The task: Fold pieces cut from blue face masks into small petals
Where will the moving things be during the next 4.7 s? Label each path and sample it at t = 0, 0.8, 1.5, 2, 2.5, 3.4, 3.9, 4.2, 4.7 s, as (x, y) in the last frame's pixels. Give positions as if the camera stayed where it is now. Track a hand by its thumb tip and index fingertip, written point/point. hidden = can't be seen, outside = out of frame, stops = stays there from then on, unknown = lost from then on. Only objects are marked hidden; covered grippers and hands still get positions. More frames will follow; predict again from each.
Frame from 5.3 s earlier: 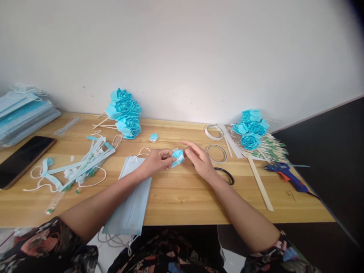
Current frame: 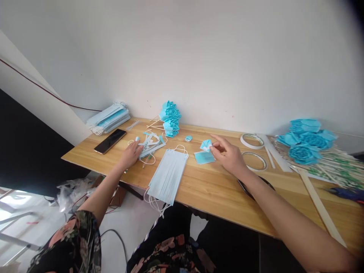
folded blue mask petal: (206, 145) (199, 146) (201, 149) (198, 146) (196, 149) (203, 143) (200, 141) stops
left hand: (141, 146)/(139, 141) (202, 150)/(196, 153) (201, 153)/(192, 155) (200, 149)/(191, 153) (199, 149)/(197, 151) (181, 129)/(186, 134) (185, 132)/(188, 138) (190, 140)/(190, 147) (184, 138)/(187, 140)
right hand: (212, 148)/(210, 135) (205, 147)/(203, 136) (206, 144)/(203, 138) (205, 146)/(204, 137) (201, 153)/(199, 140) (207, 145)/(206, 139) (213, 145)/(204, 140) (210, 144)/(204, 139) (202, 138)/(198, 135)

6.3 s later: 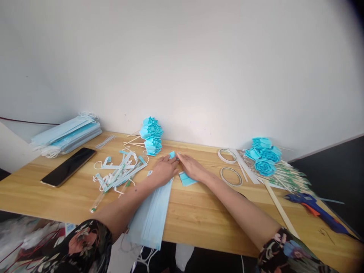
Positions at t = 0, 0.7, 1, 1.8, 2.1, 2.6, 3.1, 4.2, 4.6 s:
flat rectangular blue mask piece: (187, 179) (187, 179) (187, 179) (187, 179) (187, 179) (189, 177) (193, 171) stops
left hand: (178, 169)/(180, 163) (181, 172)/(179, 162) (181, 172)/(180, 162) (174, 164)/(177, 158) (171, 158)/(176, 155) (174, 164)/(178, 163) (176, 166)/(179, 168) (177, 169)/(174, 175) (177, 169)/(177, 172)
right hand: (181, 163)/(174, 153) (174, 158)/(171, 149) (175, 159)/(172, 150) (195, 165)/(192, 168) (194, 172)/(190, 169) (193, 176)/(189, 172) (202, 166)/(197, 158) (215, 163)/(205, 161) unknown

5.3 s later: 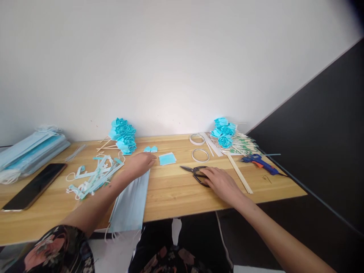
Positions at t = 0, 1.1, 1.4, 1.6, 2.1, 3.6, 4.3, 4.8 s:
thin white tape roll: (200, 155) (194, 154) (174, 161) (172, 162) (165, 150) (158, 143) stops
black scissors: (199, 174) (205, 181) (205, 181) (205, 181) (207, 179) (172, 158) (170, 160) (170, 162)
left hand: (155, 160)/(156, 162) (164, 160)/(165, 162) (169, 162)/(173, 161) (171, 165)/(171, 172) (159, 153)/(164, 158) (154, 146)/(155, 156) (154, 148)/(157, 155) (155, 148)/(158, 155)
right hand: (207, 178)/(200, 172) (196, 159)/(195, 161) (178, 163)/(176, 165) (179, 161)/(175, 160) (212, 179)/(207, 173) (178, 157)/(166, 159) (176, 161)/(164, 164) (175, 162)/(163, 165)

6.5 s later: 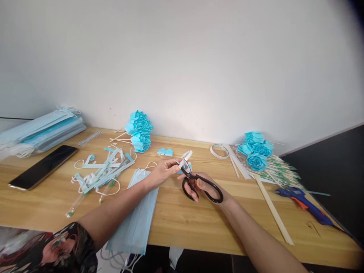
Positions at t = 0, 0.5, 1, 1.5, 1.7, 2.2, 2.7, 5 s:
black scissors: (197, 183) (196, 183) (196, 183) (196, 182) (197, 183) (195, 185) (193, 183) (237, 156)
left hand: (183, 166)/(188, 167) (184, 169)/(185, 173) (185, 171)/(186, 174) (185, 168)/(188, 171) (184, 167)/(187, 172) (183, 164)/(185, 164) (176, 156)/(178, 163) unknown
right hand: (198, 181)/(179, 179) (197, 182)/(179, 180) (198, 182)/(179, 180) (198, 182)/(182, 178) (197, 183)/(182, 178) (206, 188)/(181, 185) (197, 180)/(180, 179) (229, 150)/(224, 147)

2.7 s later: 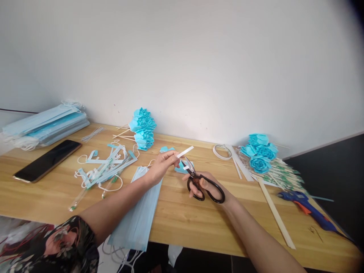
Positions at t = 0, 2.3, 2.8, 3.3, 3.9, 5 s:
flat rectangular blue mask piece: (181, 168) (181, 168) (187, 168) (183, 173) (182, 176) (181, 164)
thin white tape roll: (184, 152) hidden (221, 206) stops
black scissors: (199, 182) (245, 157) (222, 172) (217, 175) stops
right hand: (201, 180)/(183, 178) (234, 150)/(229, 147) (218, 164)/(216, 162) (214, 159)/(211, 159) (186, 172)/(188, 174) (187, 163)/(186, 155)

